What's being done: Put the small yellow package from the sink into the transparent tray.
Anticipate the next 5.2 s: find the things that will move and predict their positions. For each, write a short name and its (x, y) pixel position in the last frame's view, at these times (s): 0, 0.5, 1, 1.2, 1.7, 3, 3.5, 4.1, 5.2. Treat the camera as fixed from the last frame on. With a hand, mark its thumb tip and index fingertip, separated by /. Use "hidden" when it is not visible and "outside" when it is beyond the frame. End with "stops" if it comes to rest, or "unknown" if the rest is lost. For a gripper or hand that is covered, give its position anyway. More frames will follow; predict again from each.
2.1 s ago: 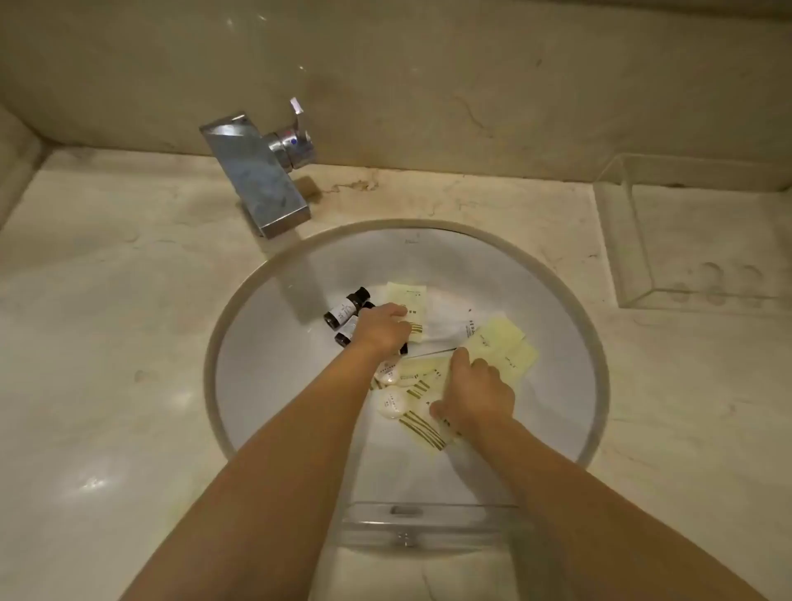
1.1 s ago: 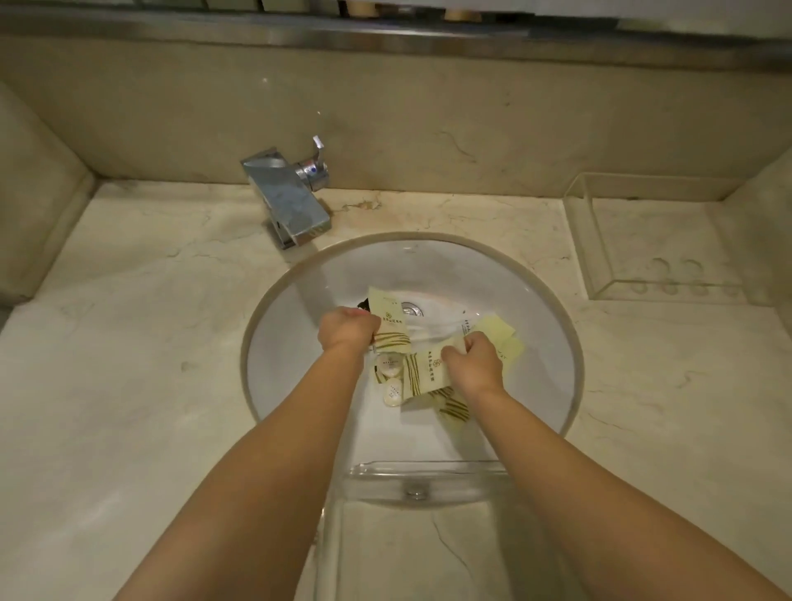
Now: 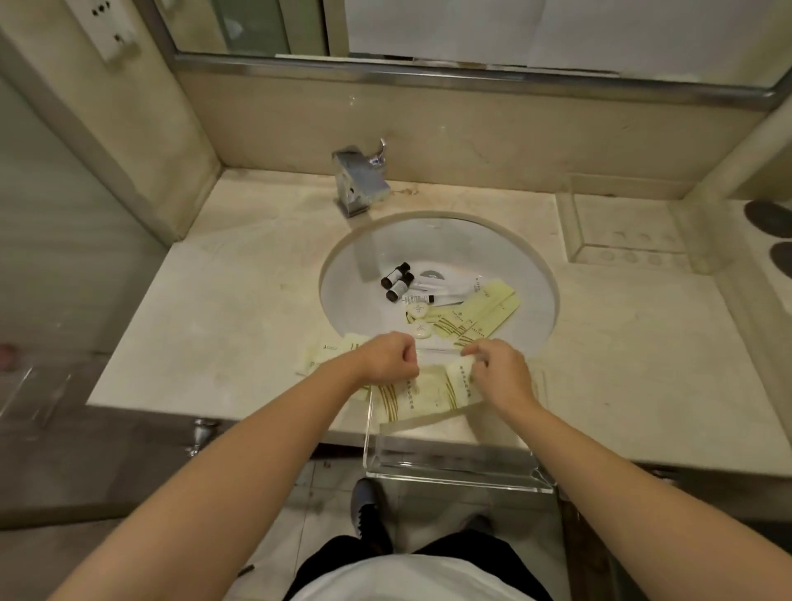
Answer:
small yellow packet: (394, 397) (414, 443) stops
small yellow packet: (443, 388) (475, 433) (474, 443) (471, 445) (484, 456) stops
small yellow packet: (322, 357) (322, 357) (322, 357) (322, 357) (322, 357) (321, 339) (299, 327) (322, 316) (419, 412)
small yellow packet: (354, 347) (354, 347) (354, 347) (354, 347) (354, 347) (348, 369) (343, 376) (370, 310) (485, 405)
left hand: (410, 368)/(411, 368) (409, 409)/(423, 409) (411, 423)/(420, 413) (412, 424)/(421, 407) (340, 359)/(337, 339) (309, 347)/(313, 348) (297, 332)/(295, 319) (330, 317)/(320, 292) (391, 392)/(403, 387)
right hand: (481, 359)/(462, 352) (490, 407)/(486, 398) (482, 436)/(488, 421) (481, 440)/(488, 423) (449, 386)/(452, 382) (360, 346)/(373, 321) (382, 344)/(373, 341) (407, 292)/(404, 299) (508, 398)/(507, 381)

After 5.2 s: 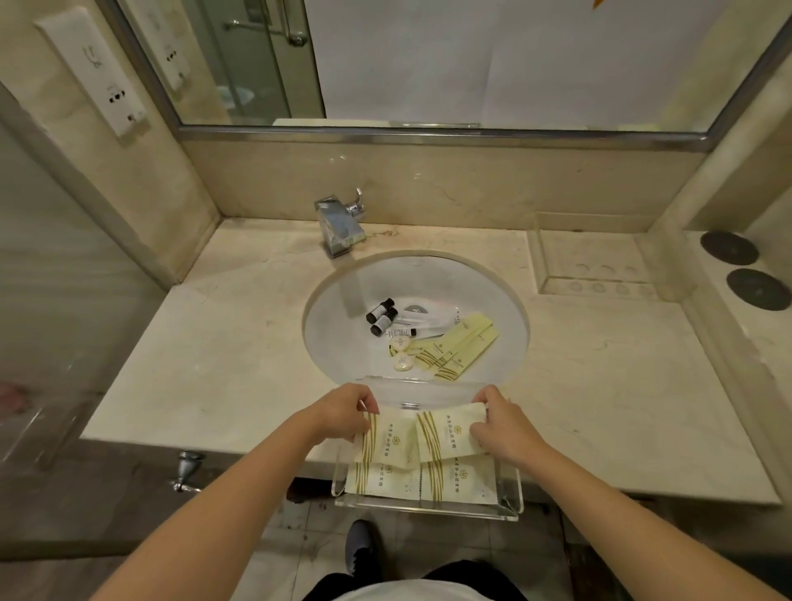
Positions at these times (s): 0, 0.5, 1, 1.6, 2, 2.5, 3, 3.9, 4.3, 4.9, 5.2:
small yellow packet: (387, 440) (393, 449) (394, 462) (392, 470) (391, 476) (388, 476) stops
small yellow packet: (450, 432) (451, 442) (449, 456) (449, 472) (449, 474) (451, 475) stops
long yellow packet: (454, 340) (454, 340) (454, 340) (454, 340) (454, 340) (454, 340) (454, 340) (454, 340) (454, 340) (455, 335) (448, 316)
long yellow packet: (465, 346) (465, 346) (465, 346) (465, 346) (465, 346) (465, 346) (465, 346) (465, 346) (465, 346) (463, 330) (464, 311)
left hand: (362, 421)/(373, 416) (387, 439)/(390, 418) (397, 454)/(391, 433) (391, 465)/(408, 430) (388, 458)/(410, 435) (390, 447)/(387, 440) (393, 423)/(388, 425) (424, 328)/(423, 332) (436, 334)/(439, 334) (450, 337)/(447, 334) (445, 322)/(443, 316)
right hand: (475, 426)/(473, 408) (468, 442)/(469, 419) (453, 459)/(460, 423) (448, 479)/(447, 437) (446, 483)/(443, 441) (438, 464)/(441, 442) (435, 445)/(441, 437) (469, 342)/(468, 346) (459, 340)/(456, 343) (454, 342)/(448, 337) (451, 315)/(446, 316)

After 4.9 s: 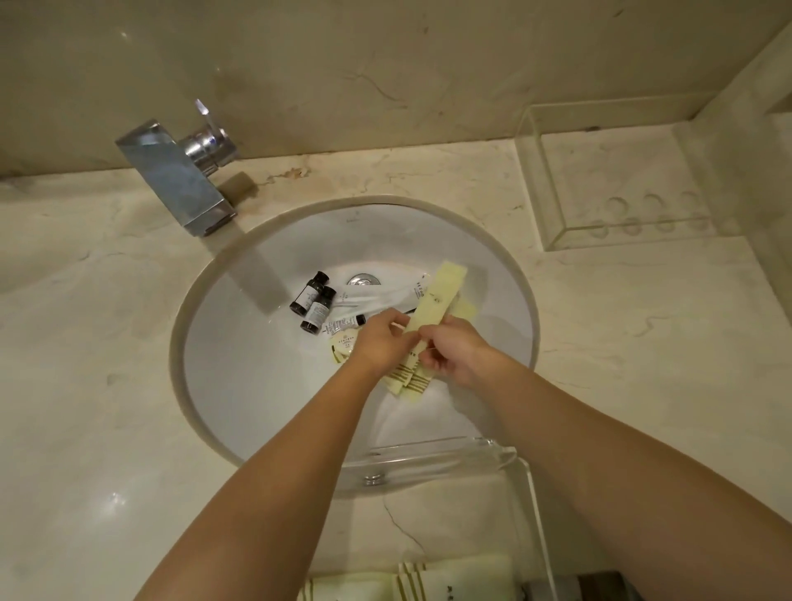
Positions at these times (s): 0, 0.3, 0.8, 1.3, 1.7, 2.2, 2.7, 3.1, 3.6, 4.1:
long yellow packet: (424, 325) (411, 312) (367, 309) (350, 380) (356, 461) (344, 495) (331, 506) (390, 493) (388, 513) (376, 506)
long yellow packet: (436, 316) (435, 299) (423, 312) (460, 348) (457, 428) (411, 506) (400, 541) (384, 554) stops
left hand: (418, 333)/(412, 326) (408, 324)/(403, 316) (358, 316)/(355, 312) (331, 390)/(352, 362) (339, 478)/(358, 451) (296, 515)/(324, 485) (271, 523)/(319, 492) (334, 498)/(372, 476) (309, 502)/(305, 469) (310, 527)/(271, 479)
right hand: (424, 339)/(415, 331) (416, 311)/(408, 311) (425, 313)/(410, 329) (449, 368)/(440, 364) (445, 442)/(427, 433) (481, 493)/(463, 470) (464, 519)/(445, 516) (460, 519)/(456, 451) (470, 505)/(468, 493) (472, 504)/(465, 485)

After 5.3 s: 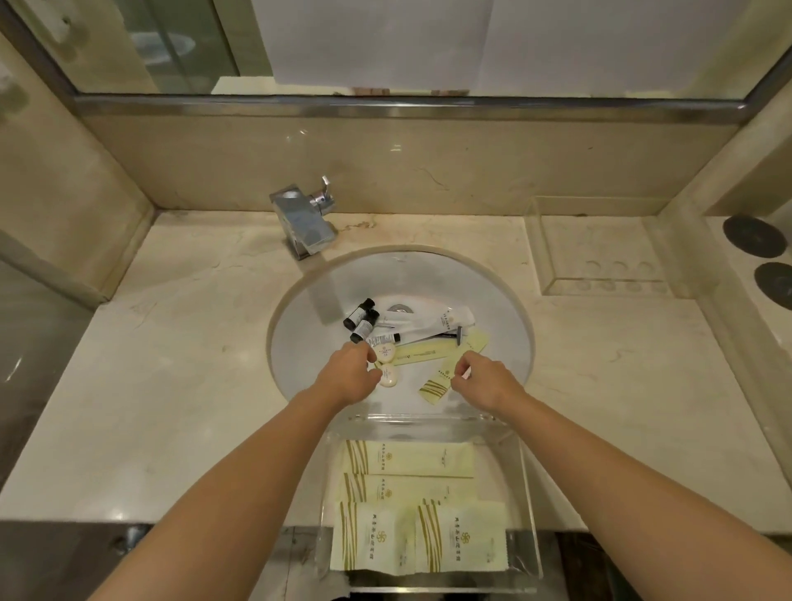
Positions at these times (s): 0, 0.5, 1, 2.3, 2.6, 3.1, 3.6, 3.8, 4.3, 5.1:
long yellow packet: (418, 353) (418, 353) (425, 353) (408, 346) (396, 334) (378, 351) (387, 411) (392, 416) (401, 434) (412, 447)
long yellow packet: (452, 366) (453, 363) (452, 369) (452, 357) (439, 356) (430, 362) (455, 411) (465, 412) (446, 453) (425, 480)
left hand: (377, 368)/(371, 358) (393, 359)/(394, 363) (406, 369)/(414, 366) (387, 350)/(390, 354) (378, 337)/(379, 334) (375, 363)/(388, 357) (361, 438)/(385, 428) (357, 440)/(381, 423) (352, 440)/(380, 431) (362, 438)/(378, 429)
right hand: (456, 379)/(456, 377) (449, 384)/(451, 362) (446, 373)/(444, 369) (460, 358)/(451, 341) (443, 356)/(481, 310) (433, 365)/(454, 338) (452, 416)/(452, 389) (460, 416)/(455, 402) (464, 435)/(458, 424) (481, 456)/(473, 447)

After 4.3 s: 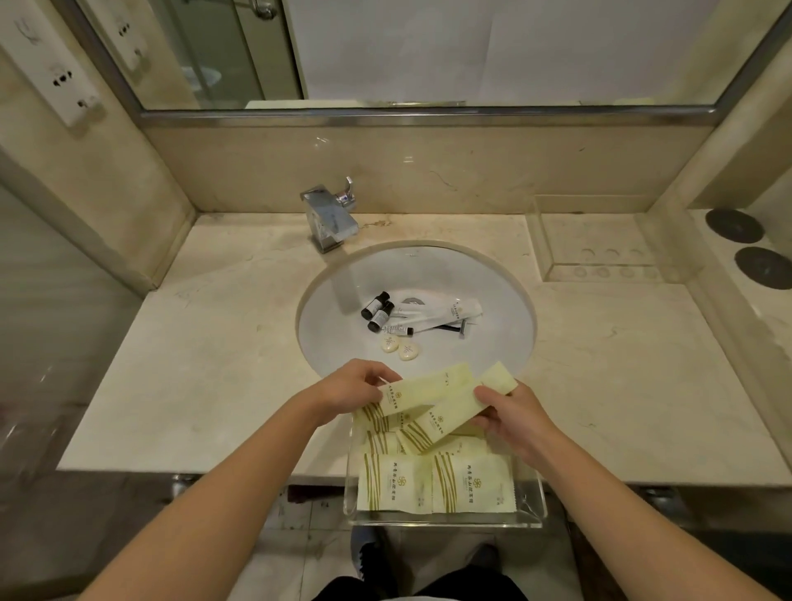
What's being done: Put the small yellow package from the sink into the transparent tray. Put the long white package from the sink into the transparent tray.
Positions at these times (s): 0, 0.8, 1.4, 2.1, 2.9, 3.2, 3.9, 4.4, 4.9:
long yellow packet: (418, 392) (428, 405) (426, 416) (422, 414) (420, 414) (420, 414) (424, 424) stops
long yellow packet: (458, 409) (440, 434) (429, 440) (423, 442) stops
left hand: (375, 397)/(400, 389) (383, 397)/(398, 391) (384, 401)/(378, 384) (382, 437)/(364, 391) (378, 421)/(364, 382) (373, 408)/(357, 379) (362, 344)/(354, 339) (386, 313)/(387, 311) (397, 321)/(404, 308)
right hand: (474, 393)/(468, 385) (489, 413)/(482, 405) (477, 422)/(483, 406) (477, 429)/(479, 426) (477, 432)/(474, 430) (475, 419)/(477, 422) (466, 351)/(466, 355) (443, 327)/(444, 319) (427, 325)/(433, 308)

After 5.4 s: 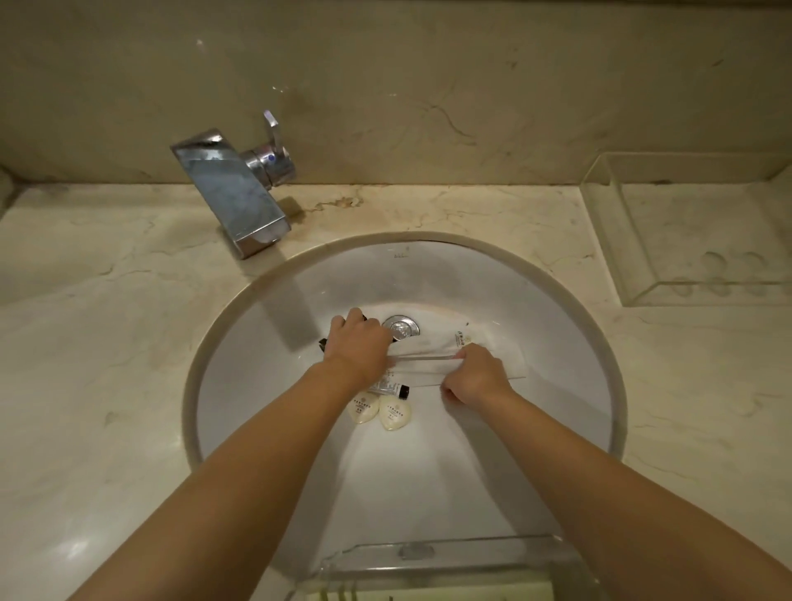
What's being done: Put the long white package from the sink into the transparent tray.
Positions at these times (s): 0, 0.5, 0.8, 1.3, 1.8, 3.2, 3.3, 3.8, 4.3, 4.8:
long white packet: (427, 346) (424, 306) (401, 332) (415, 385) (388, 502) outside outside outside outside outside
long white packet: (445, 369) (439, 342) (435, 350) (436, 415) (451, 508) outside outside outside outside outside
left hand: (392, 350)/(380, 341) (384, 307)/(356, 331) (395, 349)/(346, 363) (343, 433)/(281, 449) (319, 543)/(226, 572) outside outside outside outside outside
right hand: (453, 380)/(454, 363) (456, 360)/(462, 342) (471, 365)/(475, 343) (488, 442)/(488, 407) (620, 451)/(593, 438) outside/(583, 554) outside/(588, 551) outside outside outside

